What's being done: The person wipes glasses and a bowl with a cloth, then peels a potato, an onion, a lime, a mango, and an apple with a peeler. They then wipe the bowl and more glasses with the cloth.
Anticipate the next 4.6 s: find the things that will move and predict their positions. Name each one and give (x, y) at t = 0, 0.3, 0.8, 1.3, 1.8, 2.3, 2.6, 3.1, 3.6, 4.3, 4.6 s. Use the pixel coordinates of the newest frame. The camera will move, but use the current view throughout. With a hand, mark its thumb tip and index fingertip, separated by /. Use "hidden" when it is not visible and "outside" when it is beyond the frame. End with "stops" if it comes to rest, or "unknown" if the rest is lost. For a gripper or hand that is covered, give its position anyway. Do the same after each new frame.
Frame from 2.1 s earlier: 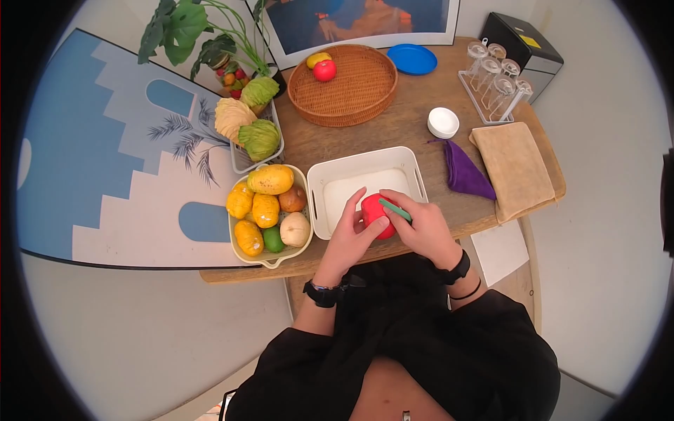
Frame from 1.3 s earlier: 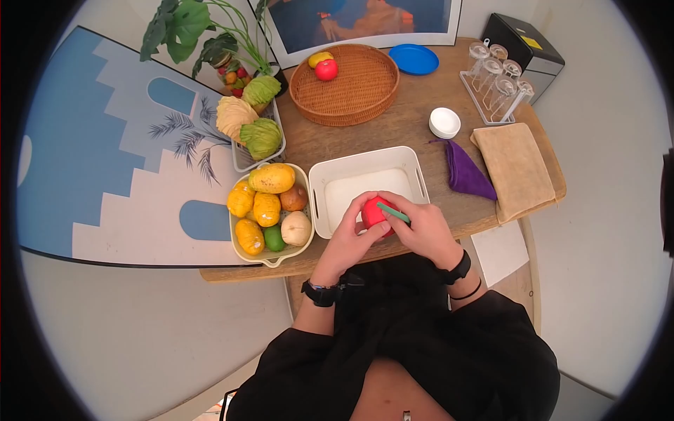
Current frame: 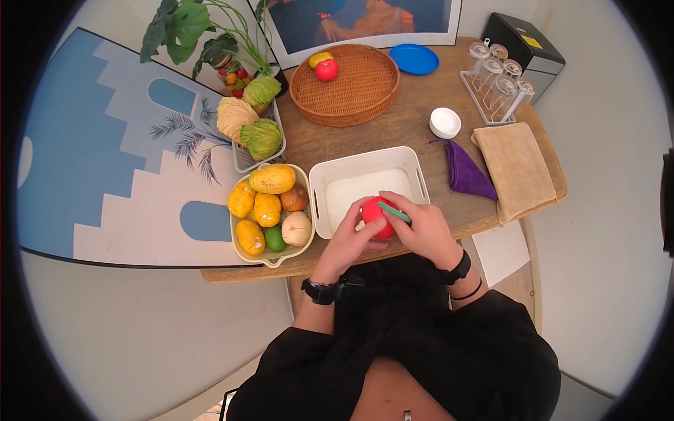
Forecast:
left hand: (378, 215)/(380, 203) (377, 214)/(376, 199) (378, 218)/(378, 208) (381, 219)/(382, 205) (376, 213)/(374, 194) (375, 210)/(372, 194) (373, 211)/(376, 195) (368, 207)/(372, 193) (363, 205)/(372, 193) (375, 216)/(385, 212) (371, 214)/(381, 210)

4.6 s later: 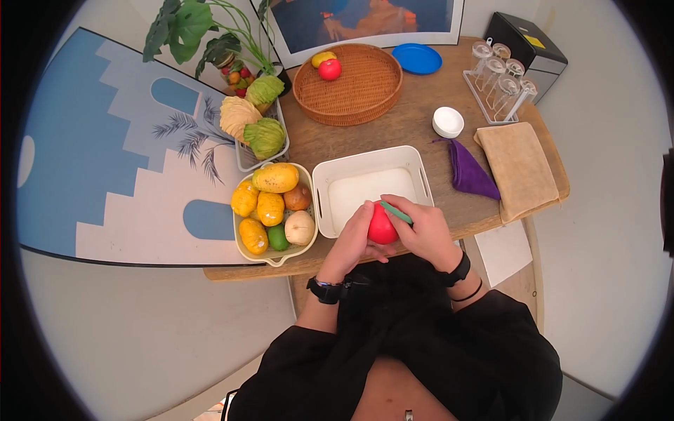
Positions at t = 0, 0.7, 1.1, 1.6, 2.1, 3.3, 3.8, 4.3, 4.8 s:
left hand: (375, 213)/(384, 209) (379, 212)/(380, 200) (374, 208)/(378, 198) (375, 210)/(382, 203) (366, 202)/(379, 198) (357, 201)/(383, 195) (352, 199)/(374, 186) (359, 199)/(378, 192) (369, 209)/(380, 198)

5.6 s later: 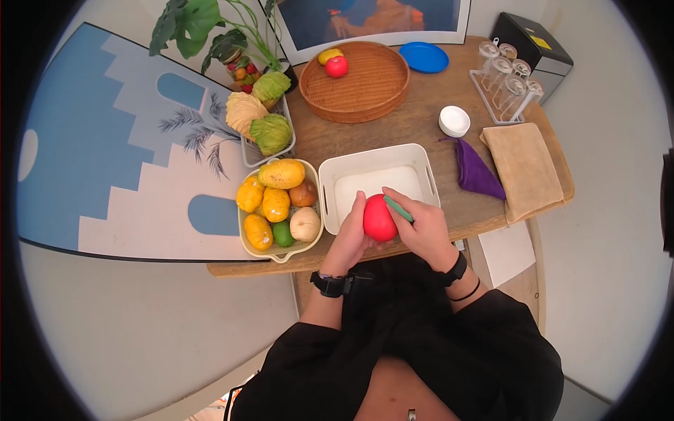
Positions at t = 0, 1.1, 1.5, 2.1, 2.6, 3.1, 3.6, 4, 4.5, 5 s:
red apple: (380, 218) (332, 206) (304, 198) hidden hidden hidden (300, 198) stops
red apple: (337, 66) (337, 66) (337, 66) (337, 66) (339, 87) (348, 87) (379, 202) (354, 213) (355, 217) (360, 214)
green peeler: (399, 209) (401, 210) (401, 213) (423, 188) (422, 188) (419, 187) (422, 197) (384, 223) (381, 228) (387, 226)
left hand: (367, 202)/(385, 202) (339, 214)/(316, 184) (310, 212)/(290, 187) (370, 102)/(356, 84) (356, 74)/(335, 52) (365, 84)/(348, 72) (387, 214)/(374, 166) (346, 213)/(337, 196) (364, 231)/(337, 195) (371, 228)/(348, 198)
right hand: (393, 211)/(387, 189) (392, 211)/(388, 188) (394, 213)/(390, 196) (415, 186)/(409, 176) (416, 188)/(407, 181) (413, 187)/(405, 182) (410, 199)/(396, 188) (377, 227)/(376, 200) (374, 234)/(374, 197) (383, 232)/(378, 196)

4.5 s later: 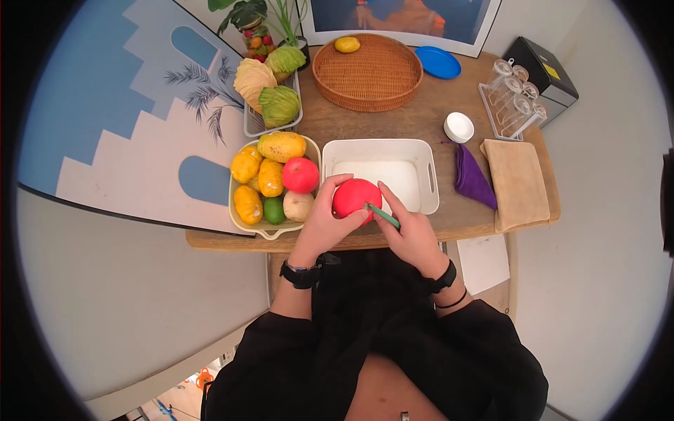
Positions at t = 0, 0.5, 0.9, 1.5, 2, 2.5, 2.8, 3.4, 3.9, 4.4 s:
red apple: (357, 201) (363, 198) (365, 202) (367, 204) (368, 207) (373, 207) (371, 206) (371, 206) (372, 210) (375, 213)
green peeler: (384, 215) (391, 213) (394, 216) (398, 217) (400, 219) stops
left hand: (368, 214)/(345, 174) (376, 213)/(355, 180) (374, 210)/(355, 180) (374, 209)/(364, 179) (378, 214)/(371, 186) (383, 207)/(371, 186) (380, 209)/(370, 187) (381, 205)/(370, 184) (382, 208)/(376, 193) (383, 214)/(377, 195)
right hand: (377, 220)/(382, 182) (386, 219)/(386, 182) (389, 222)/(389, 181) (391, 221)/(391, 182) stops

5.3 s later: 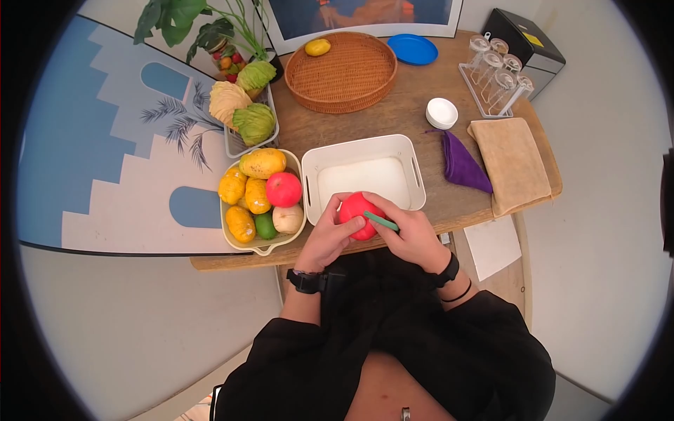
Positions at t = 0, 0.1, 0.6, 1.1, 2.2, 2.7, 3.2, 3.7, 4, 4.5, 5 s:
green peeler: (381, 221) (385, 217) (387, 215) (383, 217) (388, 211) (386, 213) (387, 217) (390, 211) stops
left hand: (361, 217)/(361, 195) (361, 214)/(362, 194) (357, 210)/(361, 194) (355, 205)/(365, 196) (354, 204)/(363, 188) (354, 200)/(364, 188) (352, 208)/(357, 193) (351, 203)/(362, 192) (356, 205)/(367, 194) (348, 201)/(357, 188) (354, 203)/(367, 195)
right hand: (377, 224)/(369, 194) (379, 222)/(372, 192) (379, 220)/(373, 190) (377, 220)/(371, 193) (380, 214)/(380, 180) (378, 217)/(378, 183) (376, 221)/(373, 188) (379, 214)/(379, 187) (380, 209)/(380, 185) (380, 209)/(378, 188) (377, 211)/(373, 189)

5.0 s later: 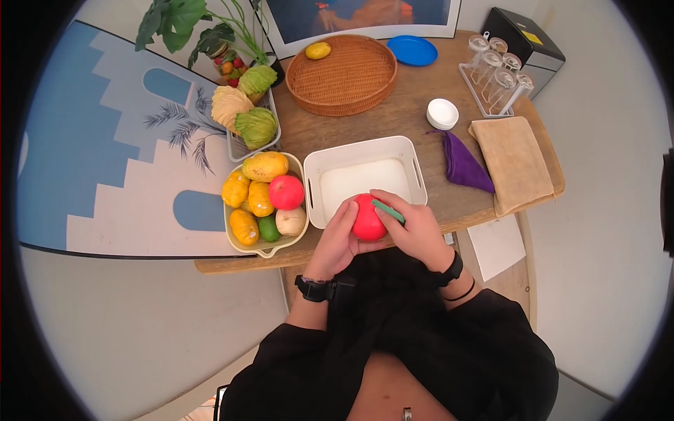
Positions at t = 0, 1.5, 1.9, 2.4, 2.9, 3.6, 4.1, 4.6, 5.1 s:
left hand: (355, 205)/(368, 196) (359, 218)/(358, 188) (360, 215)/(363, 193) (353, 209)/(352, 186) (360, 210)/(358, 191) (359, 210)/(358, 190) (360, 208)/(360, 188) (378, 224)/(356, 186) (378, 223)/(362, 190)

